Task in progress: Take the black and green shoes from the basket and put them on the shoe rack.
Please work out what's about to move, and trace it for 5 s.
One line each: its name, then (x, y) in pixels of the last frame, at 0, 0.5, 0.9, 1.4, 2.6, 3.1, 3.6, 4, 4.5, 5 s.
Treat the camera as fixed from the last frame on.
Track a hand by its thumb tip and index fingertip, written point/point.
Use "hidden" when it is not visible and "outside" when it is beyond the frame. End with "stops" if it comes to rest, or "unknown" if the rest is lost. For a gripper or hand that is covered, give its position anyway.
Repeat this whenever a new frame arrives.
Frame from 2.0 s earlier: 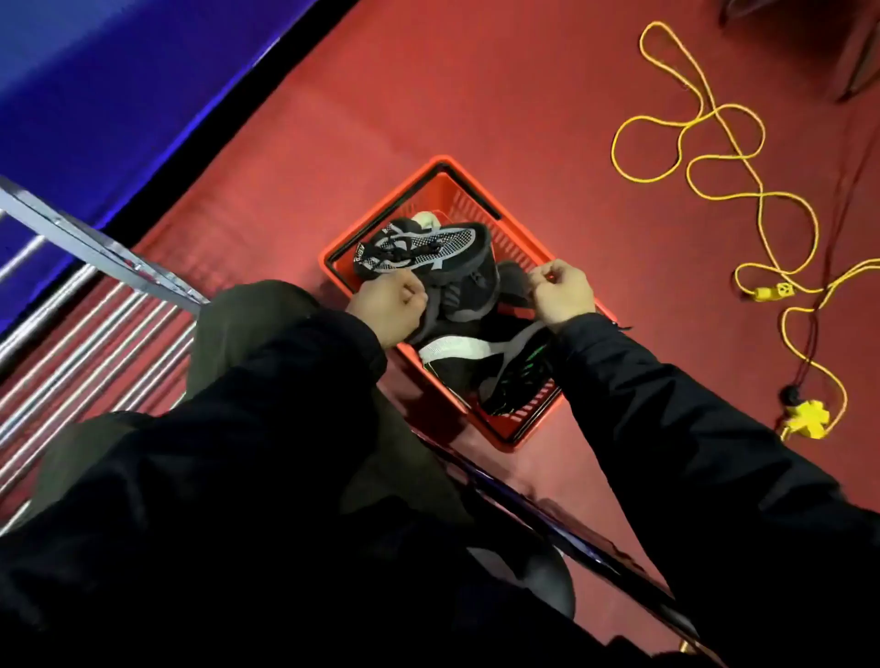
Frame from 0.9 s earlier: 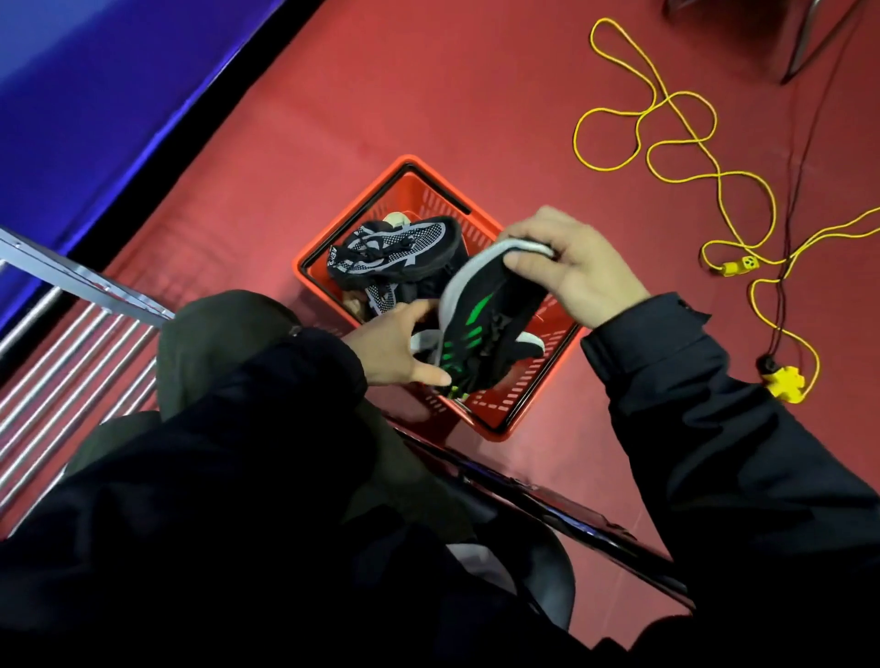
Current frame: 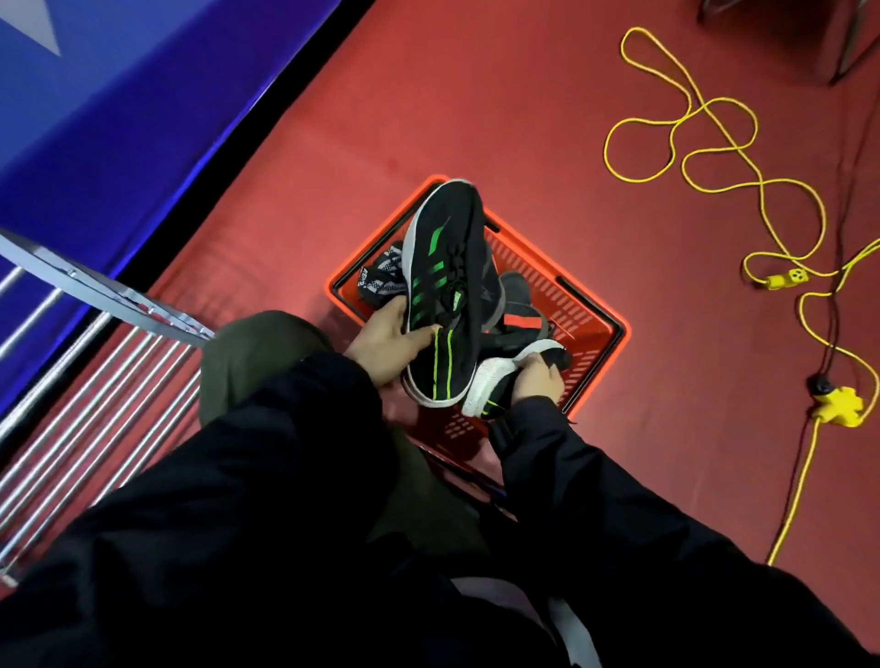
black and green sneaker: (444, 289) (432, 300) (391, 280) (462, 281) outside outside outside outside outside outside
black and green sneaker: (509, 377) (397, 250) (341, 233) (344, 278) outside outside outside outside outside outside
left hand: (439, 331)/(434, 312) (400, 330)/(417, 338) (385, 321)/(390, 304) (332, 298)/(287, 251) outside outside outside outside outside outside
right hand: (519, 361)/(515, 350) (422, 347)/(414, 316) (415, 311)/(392, 313) (478, 322)/(467, 313) outside outside outside outside outside outside

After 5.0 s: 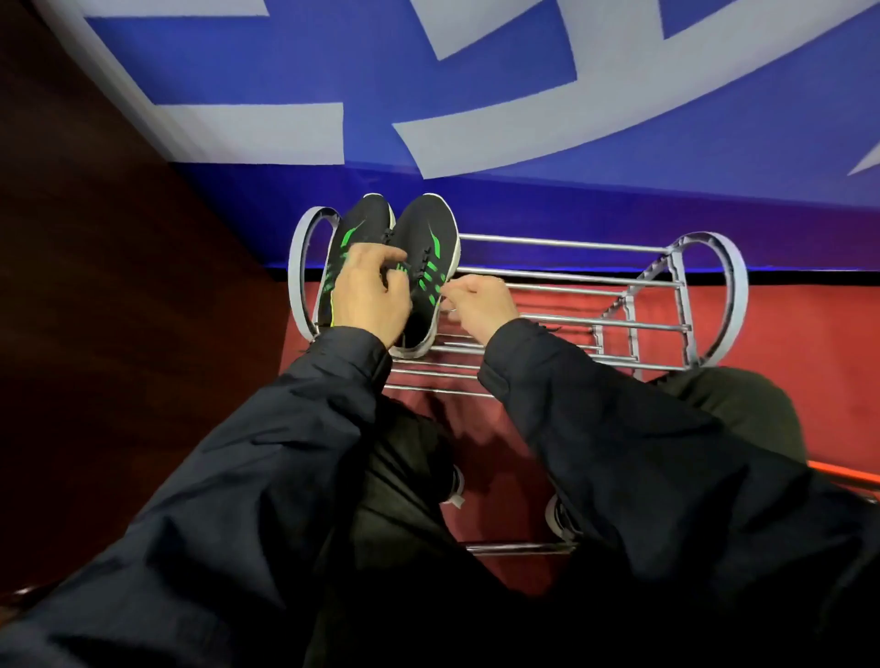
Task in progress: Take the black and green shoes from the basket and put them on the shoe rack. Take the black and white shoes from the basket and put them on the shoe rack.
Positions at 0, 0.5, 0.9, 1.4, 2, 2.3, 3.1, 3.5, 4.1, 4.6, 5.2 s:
black and white patterned sneaker: hidden hidden hidden (875, 607) (875, 607) (875, 607) outside outside outside outside outside
left hand: (391, 273)/(403, 260) (643, 279)/(650, 287) outside outside outside outside outside outside outside outside outside
right hand: (445, 290)/(439, 300) (661, 301)/(647, 309) outside outside outside outside (877, 624)/outside outside outside outside outside

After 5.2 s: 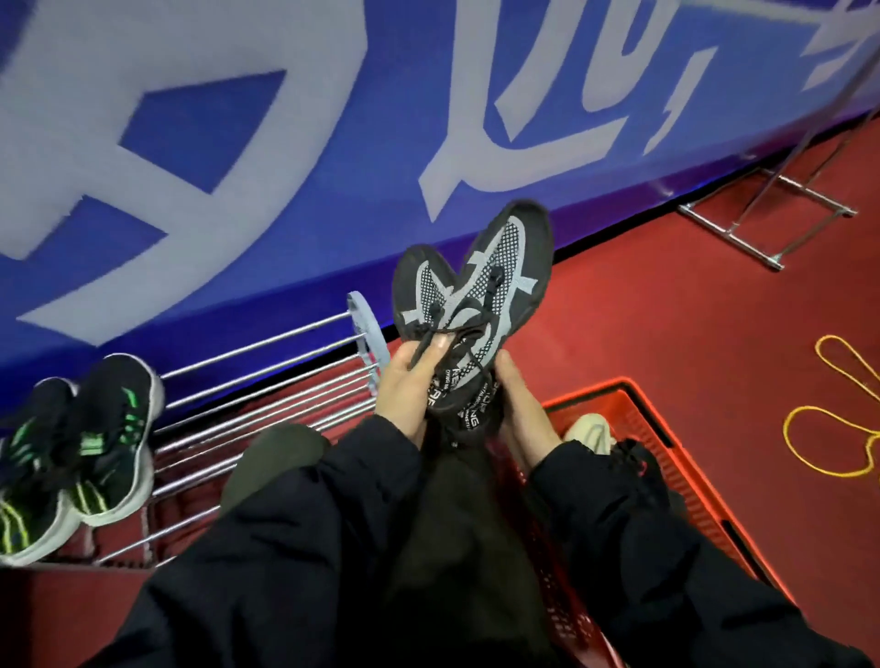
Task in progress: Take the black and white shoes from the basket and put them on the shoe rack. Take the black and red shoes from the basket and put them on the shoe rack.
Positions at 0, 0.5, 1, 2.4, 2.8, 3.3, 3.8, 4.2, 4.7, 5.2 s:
black and white patterned sneaker: (492, 306) (323, 328) (271, 385) (242, 380) (233, 379) (247, 399) stops
black and white patterned sneaker: (425, 303) (203, 396) (184, 400) (190, 391) (179, 382) (184, 400) stops
black sneaker with red tabs: (639, 468) (639, 468) (639, 468) (639, 468) (639, 468) (639, 468) (639, 468) (639, 468) (640, 472) (659, 454)
left hand: (451, 335)/(455, 339) (196, 423)/(145, 387) (147, 422)/(142, 417) (213, 430)/(185, 417) (210, 417)/(202, 400) (283, 360)/(292, 370) (529, 366)/(537, 363) (566, 445)/(573, 442) (568, 458)/(571, 454) (583, 412)/(530, 378)
right hand: (481, 356)/(463, 348) (328, 362)/(318, 348) (267, 407)/(269, 402) (249, 399)/(268, 402) (253, 398)/(257, 385) (298, 369)/(302, 373) (555, 374)/(553, 376) (615, 490)/(611, 493) (635, 499)/(626, 517) (742, 459)/(727, 480)

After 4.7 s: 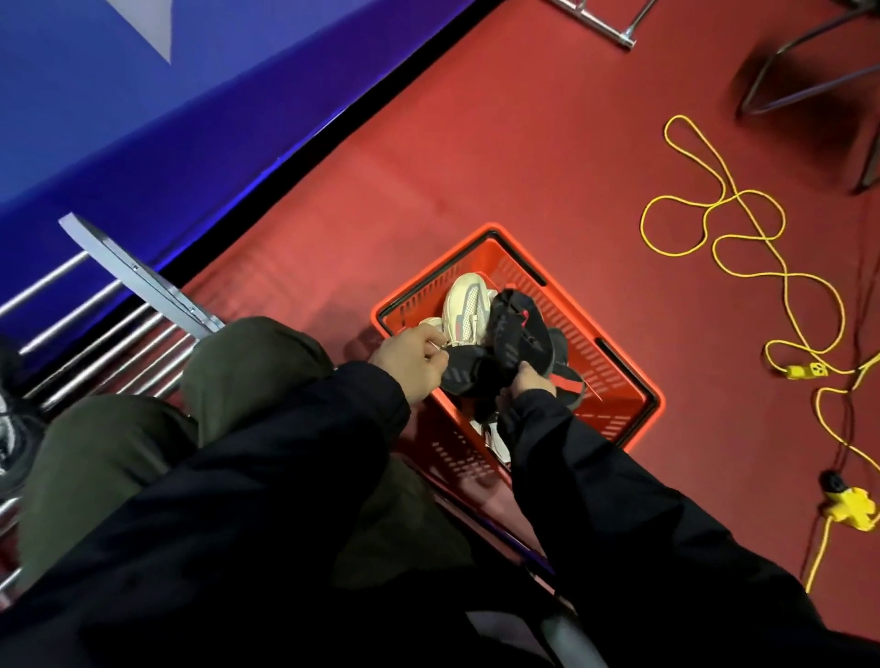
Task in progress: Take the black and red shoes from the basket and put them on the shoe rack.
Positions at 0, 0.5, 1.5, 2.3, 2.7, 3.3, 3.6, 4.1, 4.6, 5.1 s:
black sneaker with red tabs: (520, 335) (521, 327) (448, 316) (439, 301) (432, 297) (206, 244) (50, 356) outside (76, 326) (132, 303)
black sneaker with red tabs: (481, 372) (481, 372) (497, 394) (414, 235) (346, 224) (36, 184) outside (56, 318) (31, 350) outside
left hand: (441, 352)/(445, 343) (442, 298)/(377, 271) (431, 306)/(436, 334) (408, 308)/(428, 320) (394, 307)/(404, 308) (94, 277)/(145, 282) outside outside outside/(29, 368) (62, 387)/(35, 339)
right hand: (522, 357)/(517, 373) (611, 302)/(598, 329) (531, 401)/(543, 408) (446, 355)/(437, 351) (422, 337)/(397, 339) (192, 279)/(183, 262) (41, 376)/outside (110, 359)/(97, 338) outside (106, 316)/(107, 298)

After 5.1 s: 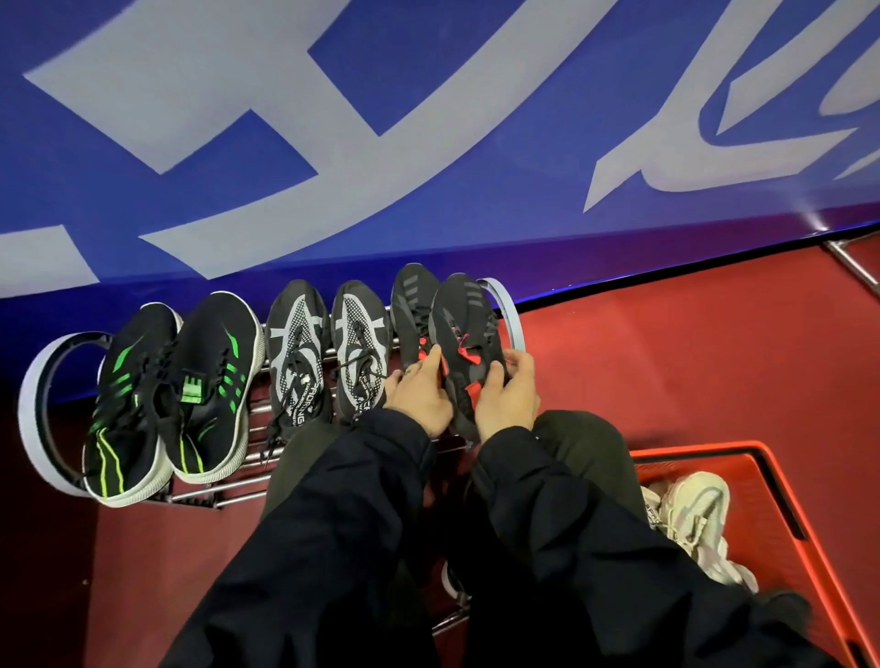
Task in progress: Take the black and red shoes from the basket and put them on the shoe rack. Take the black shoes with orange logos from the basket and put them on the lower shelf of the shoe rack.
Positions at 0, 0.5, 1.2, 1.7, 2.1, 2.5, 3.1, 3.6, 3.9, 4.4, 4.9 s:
black sneaker with red tabs: (466, 347) (469, 346) (463, 332) (463, 318) (463, 324) (462, 314) (469, 343) stops
black sneaker with red tabs: (415, 317) (415, 325) (413, 323) (412, 321) (412, 318) (413, 307) (423, 365) stops
black sneaker with orange logos: (787, 610) (787, 610) (787, 610) (787, 610) (787, 610) (787, 610) (787, 610) (787, 610) (786, 633) (745, 643) (734, 647)
left hand: (442, 392)/(436, 348) (439, 424)/(428, 381) (428, 425)/(427, 379) (430, 426)/(425, 357) (452, 410)/(434, 354) (445, 368)/(447, 357) (602, 383)/(600, 392) (714, 515)/(711, 523) (715, 580)/(714, 579) (725, 610)/(724, 611) (729, 623)/(722, 618)
right hand: (499, 364)/(501, 351) (462, 424)/(471, 381) (465, 412)/(459, 371) (467, 420)/(465, 360) (460, 415)/(463, 355) (470, 389)/(463, 372) (629, 413)/(616, 414) (719, 562)/(709, 564) (783, 663)/(813, 660) outside outside

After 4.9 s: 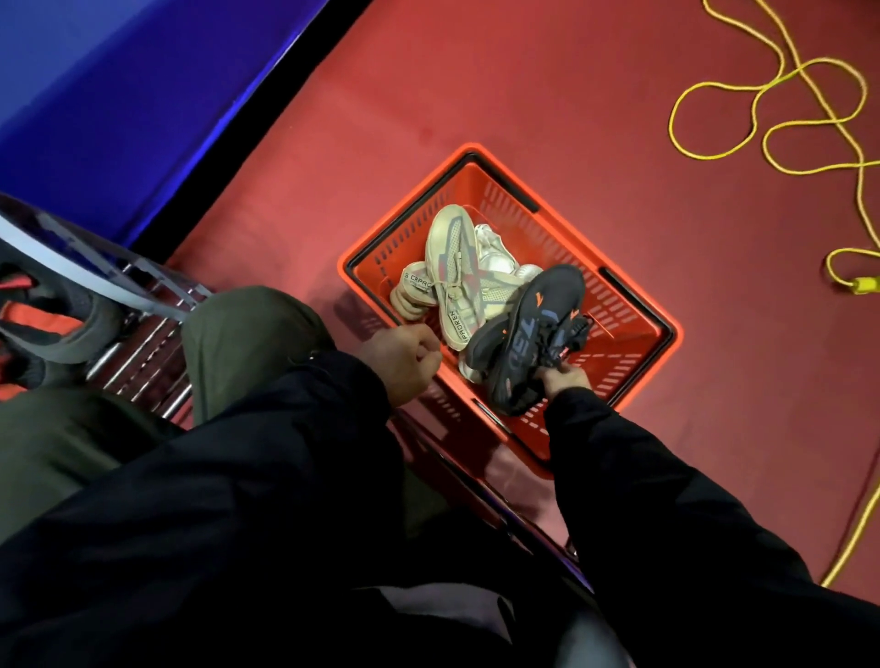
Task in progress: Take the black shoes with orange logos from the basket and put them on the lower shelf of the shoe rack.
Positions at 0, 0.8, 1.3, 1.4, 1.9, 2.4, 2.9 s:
black sneaker with orange logos: (536, 337) (446, 294) (423, 235) (412, 217) outside outside outside
black sneaker with orange logos: (488, 344) (538, 337) (481, 324) (456, 248) outside outside outside
left hand: (437, 354)/(438, 352) (422, 329)/(411, 344) (368, 335)/(382, 313) (345, 318)/(355, 300) outside outside outside
right hand: (531, 377)/(535, 374) (504, 330)/(506, 303) (492, 287)/(497, 283) (453, 226)/(451, 227) outside outside outside

